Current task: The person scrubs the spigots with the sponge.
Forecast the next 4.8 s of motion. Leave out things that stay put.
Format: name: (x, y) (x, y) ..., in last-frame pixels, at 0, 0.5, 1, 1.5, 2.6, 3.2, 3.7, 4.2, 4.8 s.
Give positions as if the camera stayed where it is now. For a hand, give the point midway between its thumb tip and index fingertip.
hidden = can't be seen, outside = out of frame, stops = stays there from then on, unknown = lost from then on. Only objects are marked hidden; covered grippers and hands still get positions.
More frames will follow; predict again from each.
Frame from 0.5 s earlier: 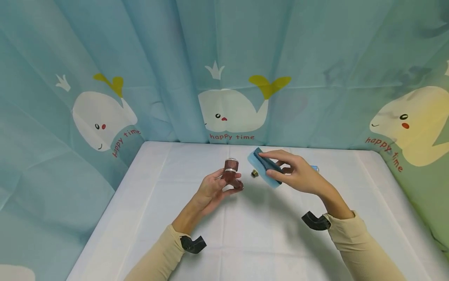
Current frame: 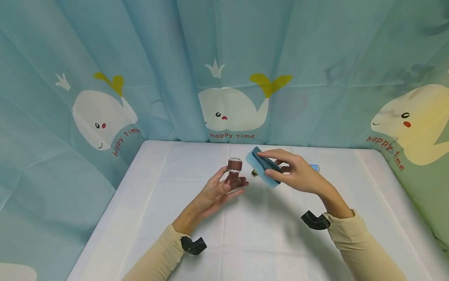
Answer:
brown spigot: (234, 174) (242, 185) (243, 187) (242, 193) (237, 177) (238, 183) (232, 159) (235, 179) (233, 163)
blue sponge: (263, 167) (258, 170) (259, 172) (257, 176) (252, 165) (254, 168) (248, 172) (248, 168) (263, 160)
left hand: (233, 174) (242, 192) (243, 196) (243, 198) (239, 185) (240, 189) (236, 173) (238, 177) (234, 170)
right hand: (263, 165) (259, 169) (258, 173) (256, 175) (253, 164) (253, 165) (244, 180) (245, 175) (258, 166)

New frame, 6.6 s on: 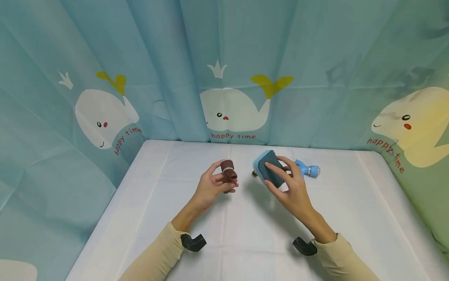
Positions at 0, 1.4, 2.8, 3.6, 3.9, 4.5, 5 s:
brown spigot: (229, 173) (236, 179) (230, 168) (231, 173) (233, 175) (226, 171) (230, 175)
blue sponge: (269, 169) (252, 177) (263, 177) (267, 178) stops
left hand: (231, 172) (236, 175) (223, 161) (231, 169) (232, 173) (228, 169) (230, 173)
right hand: (266, 174) (251, 178) (262, 178) (264, 180) stops

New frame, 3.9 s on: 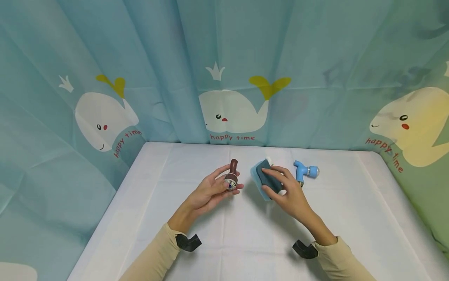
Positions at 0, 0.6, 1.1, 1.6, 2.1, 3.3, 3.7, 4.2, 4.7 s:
brown spigot: (232, 176) (225, 172) (229, 176) (230, 171) (231, 169) (232, 180) (235, 178) (236, 186) (236, 178)
blue sponge: (265, 179) (266, 180) (266, 180) (266, 180) (255, 172) (248, 165) (250, 160) (251, 167) (254, 170)
left hand: (231, 174) (227, 170) (229, 174) (229, 175) (232, 169) (239, 170) (239, 172) (239, 187) (238, 178)
right hand: (264, 181) (265, 182) (266, 182) (265, 182) (251, 179) (245, 176) (244, 176) (249, 166) (252, 173)

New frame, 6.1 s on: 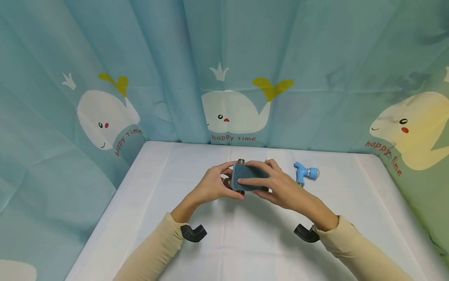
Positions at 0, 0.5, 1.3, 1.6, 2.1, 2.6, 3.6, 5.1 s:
brown spigot: (232, 181) (234, 168) (236, 168) (236, 170) (239, 175) (235, 178) (223, 172) (222, 159)
blue sponge: (248, 177) (254, 177) (256, 176) (255, 177) (255, 180) (249, 179) (293, 168) (330, 178)
left hand: (240, 178) (238, 170) (235, 169) (235, 171) (238, 178) (241, 171) (215, 161) (226, 159)
right hand: (248, 186) (251, 182) (251, 175) (250, 174) (250, 177) (245, 174) (293, 164) (328, 173)

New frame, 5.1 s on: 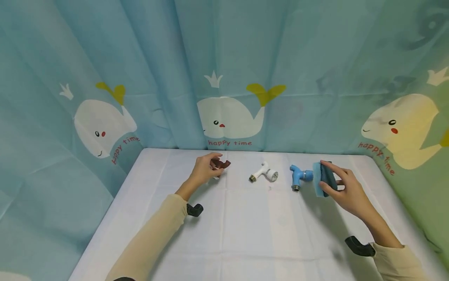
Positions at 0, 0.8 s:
blue sponge: (324, 179) (340, 187)
right hand: (323, 174) (337, 184)

